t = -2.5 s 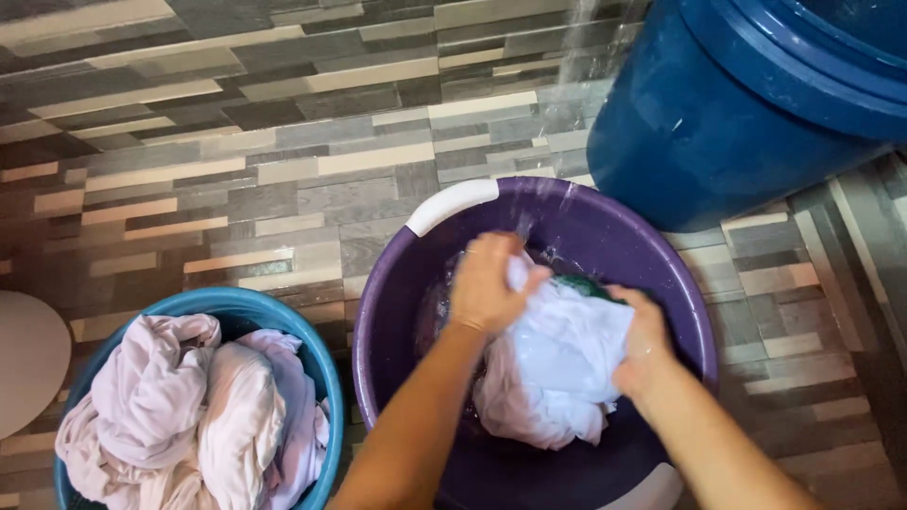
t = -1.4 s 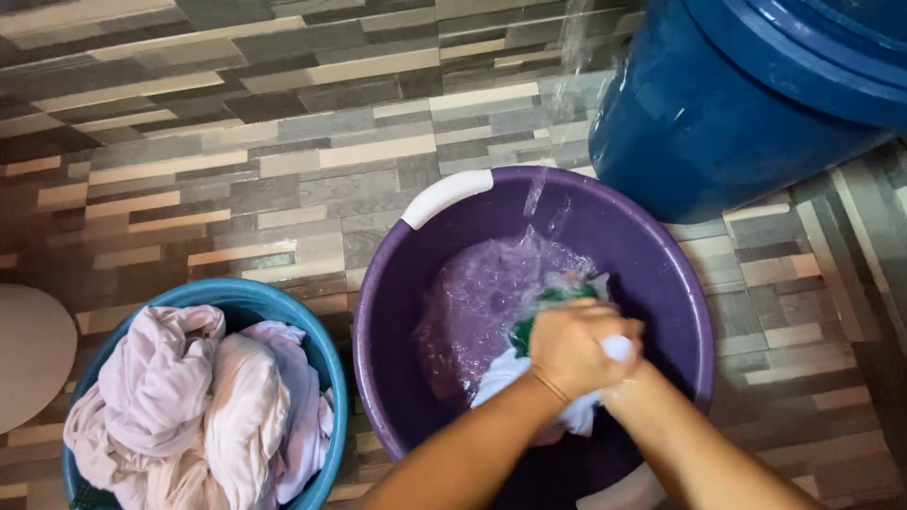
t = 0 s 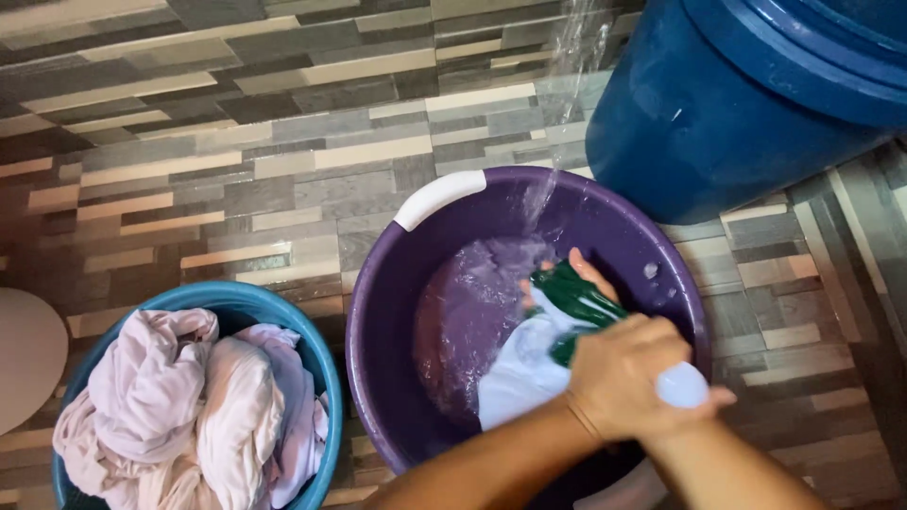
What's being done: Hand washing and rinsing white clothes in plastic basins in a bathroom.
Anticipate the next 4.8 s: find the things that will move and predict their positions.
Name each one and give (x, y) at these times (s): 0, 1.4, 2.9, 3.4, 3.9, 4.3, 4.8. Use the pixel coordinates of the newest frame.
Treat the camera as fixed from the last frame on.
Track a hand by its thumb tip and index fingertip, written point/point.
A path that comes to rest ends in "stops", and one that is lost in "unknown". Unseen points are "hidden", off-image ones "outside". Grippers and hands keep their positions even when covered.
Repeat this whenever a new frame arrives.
white garment with green trim: (546, 351) (539, 352) (503, 333) (532, 355) (486, 297) (548, 362) (541, 311)
left hand: (710, 401)/(668, 368) (687, 368)/(651, 344) (546, 293)/(520, 287) (572, 300)/(561, 310) (604, 262)/(594, 235) (519, 319)/(516, 306) (533, 281)/(519, 268)
right hand: (596, 288)/(573, 273) (599, 263)/(550, 269) (595, 252)/(547, 266) (578, 291)/(552, 294) (547, 377)/(542, 376) (552, 309)/(577, 267) (615, 250)/(534, 273)

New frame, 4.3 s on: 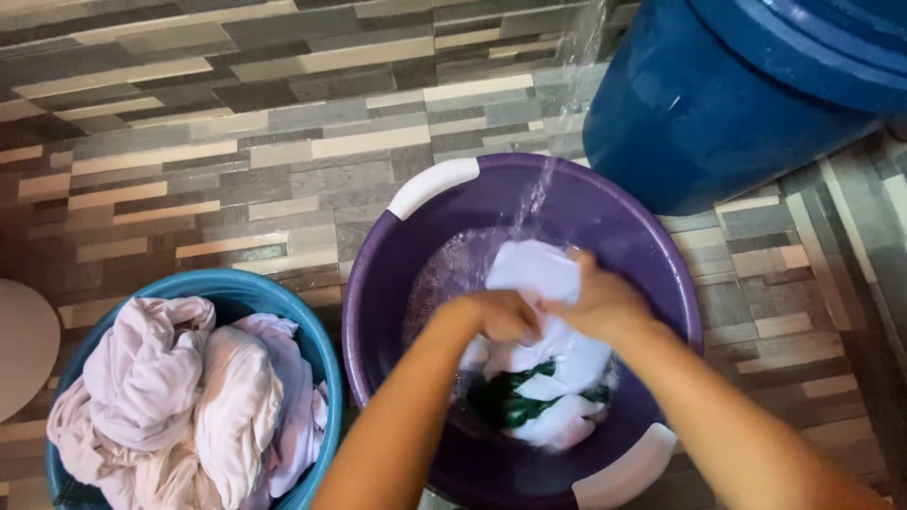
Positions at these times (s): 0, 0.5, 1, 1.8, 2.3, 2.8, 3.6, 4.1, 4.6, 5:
white garment with green trim: (546, 354) (539, 303) (530, 323) (527, 343) (554, 316) (542, 316) (519, 304) (548, 250) (553, 168) (529, 284)
left hand: (517, 311)/(513, 299) (531, 273)/(517, 260) (599, 299)/(579, 317) (531, 271)/(545, 261) (569, 293)/(552, 280) (610, 297)/(594, 308) (487, 291)/(478, 232) (514, 148)/(523, 194) (539, 80)/(542, 97) (484, 300)/(484, 289)
right hand: (550, 301)/(574, 259) (613, 242)/(532, 266) (553, 289)/(535, 309) (550, 290)/(535, 290) (613, 237)/(549, 259) (582, 310)/(602, 297) (518, 291)/(539, 255) (590, 176)/(541, 197) (663, 68)/(595, 83) (583, 313)/(580, 287)

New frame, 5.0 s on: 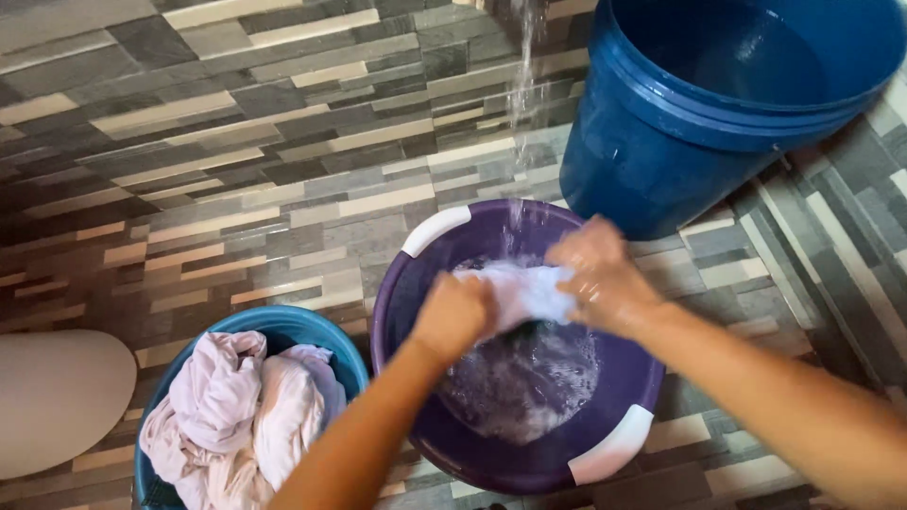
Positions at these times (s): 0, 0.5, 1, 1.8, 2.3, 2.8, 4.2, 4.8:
white garment with green trim: (524, 295) (510, 332) (509, 330) (498, 274) (517, 266) (520, 226) (534, 309) (531, 315)
left hand: (488, 312)/(488, 303) (486, 391)/(482, 368) (460, 316)/(440, 303) (352, 284)/(305, 230) (419, 209)/(424, 198) (544, 283)/(481, 153) (509, 328)/(491, 278) (506, 318)/(502, 294)
right hand: (571, 315)/(565, 293) (551, 373)/(579, 375) (559, 353)/(565, 336) (682, 274)/(676, 277) (634, 230)/(586, 196) (560, 152)/(533, 140) (511, 374)/(518, 282) (525, 349)/(533, 272)

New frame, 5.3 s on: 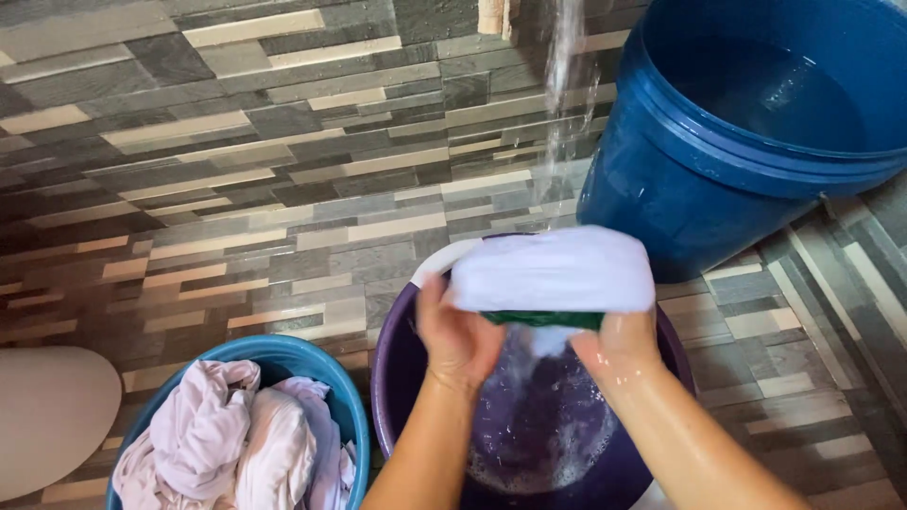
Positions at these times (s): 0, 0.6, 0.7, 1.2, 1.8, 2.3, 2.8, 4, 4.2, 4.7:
white garment with green trim: (550, 280) (500, 310) (522, 338) (540, 341) (521, 369) (460, 340) (390, 350) (321, 359) (326, 359) (334, 362)
pale lavender garment with green trim: (323, 439) (323, 439) (323, 439) (323, 439) (323, 439) (323, 439) (323, 439) (282, 478) (241, 484) (217, 437)
left hand: (442, 279)/(494, 251) (509, 313)/(516, 257) (527, 347)/(547, 259) (527, 258)/(530, 286) (567, 337)/(552, 341) (431, 262)/(433, 287) (353, 329)/(341, 328) (303, 444)/(305, 438) (273, 437)/(260, 429) (172, 433)/(163, 437)
right hand: (604, 250)/(581, 234) (562, 348)/(529, 345) (590, 312)/(523, 327) (524, 367)/(550, 361) (500, 459)/(475, 439) (470, 382)/(459, 284) (381, 339)/(382, 294) (339, 339)/(344, 290) (343, 334)/(357, 296) (359, 341)/(368, 308)

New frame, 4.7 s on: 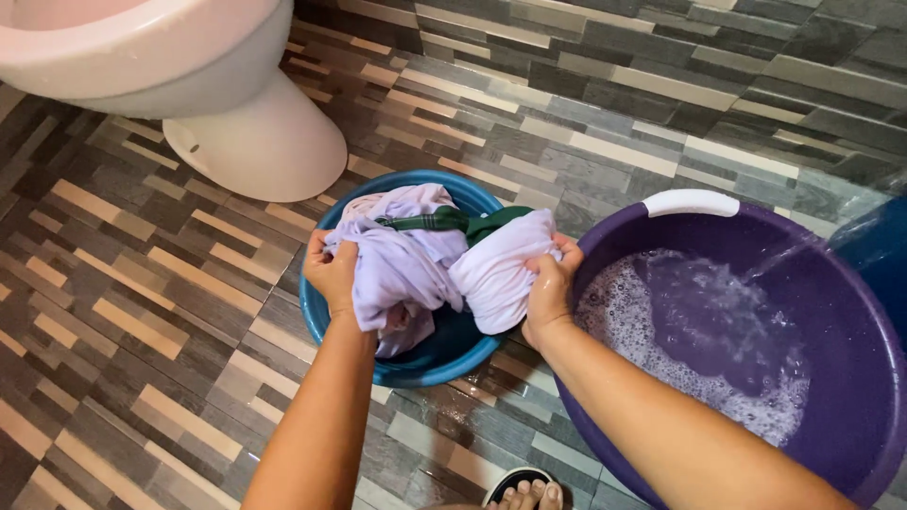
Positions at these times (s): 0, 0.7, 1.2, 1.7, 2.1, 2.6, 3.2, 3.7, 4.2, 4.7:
white garment with green trim: (505, 266) (455, 289) (453, 315) (451, 341) stops
pale lavender garment with green trim: (401, 266) (372, 220) (516, 232) (726, 403) (703, 437) (789, 455) (778, 424) (726, 410) (790, 425) (760, 387)
left hand: (351, 243)/(345, 242) (328, 214)/(330, 204) (488, 196)/(477, 176) (724, 464)/(733, 437) (718, 384)/(719, 336) (858, 436)/(814, 400) (734, 341)/(714, 317) (677, 320)/(674, 298) (880, 491)/(818, 465) outside/(875, 373)
right hand: (531, 262)/(549, 239) (443, 322)/(465, 296) (607, 206)/(537, 221) (757, 375)/(739, 363) (711, 412)/(731, 393) (821, 391)/(736, 379) (836, 409)/(796, 406) (746, 398)/(752, 390) (801, 431)/(762, 406) outside/(702, 491)

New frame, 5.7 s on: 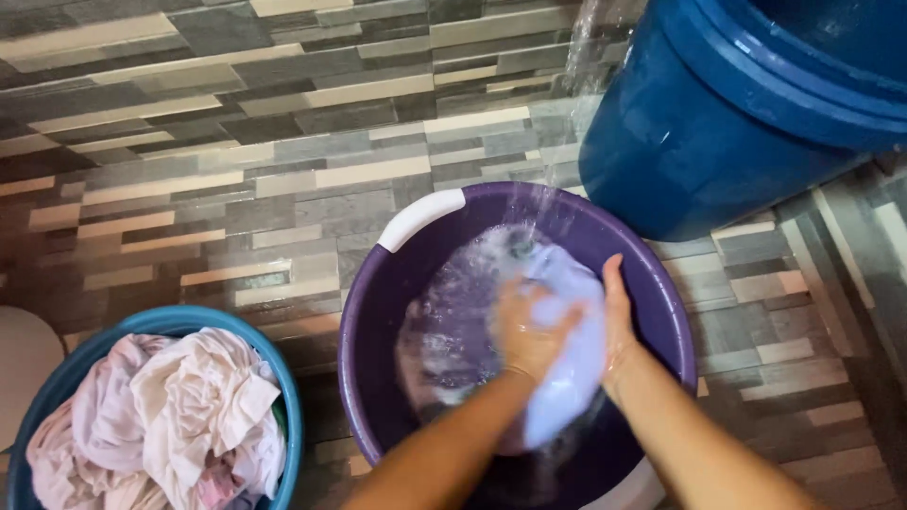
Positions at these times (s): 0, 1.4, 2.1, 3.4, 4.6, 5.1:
pale lavender garment with green trim: (557, 340) (539, 346) (546, 345) (554, 353) (538, 346) (513, 316)
left hand: (564, 308)/(538, 284) (681, 385)/(641, 364) (521, 271)/(500, 239) (523, 278)/(513, 260) (534, 278)/(509, 253) (566, 404)/(551, 338)
right hand: (614, 260)/(546, 275) (627, 280)/(569, 282) (578, 297)/(591, 267) (575, 277)/(579, 276) (567, 307)/(582, 300) (619, 326)/(560, 335)

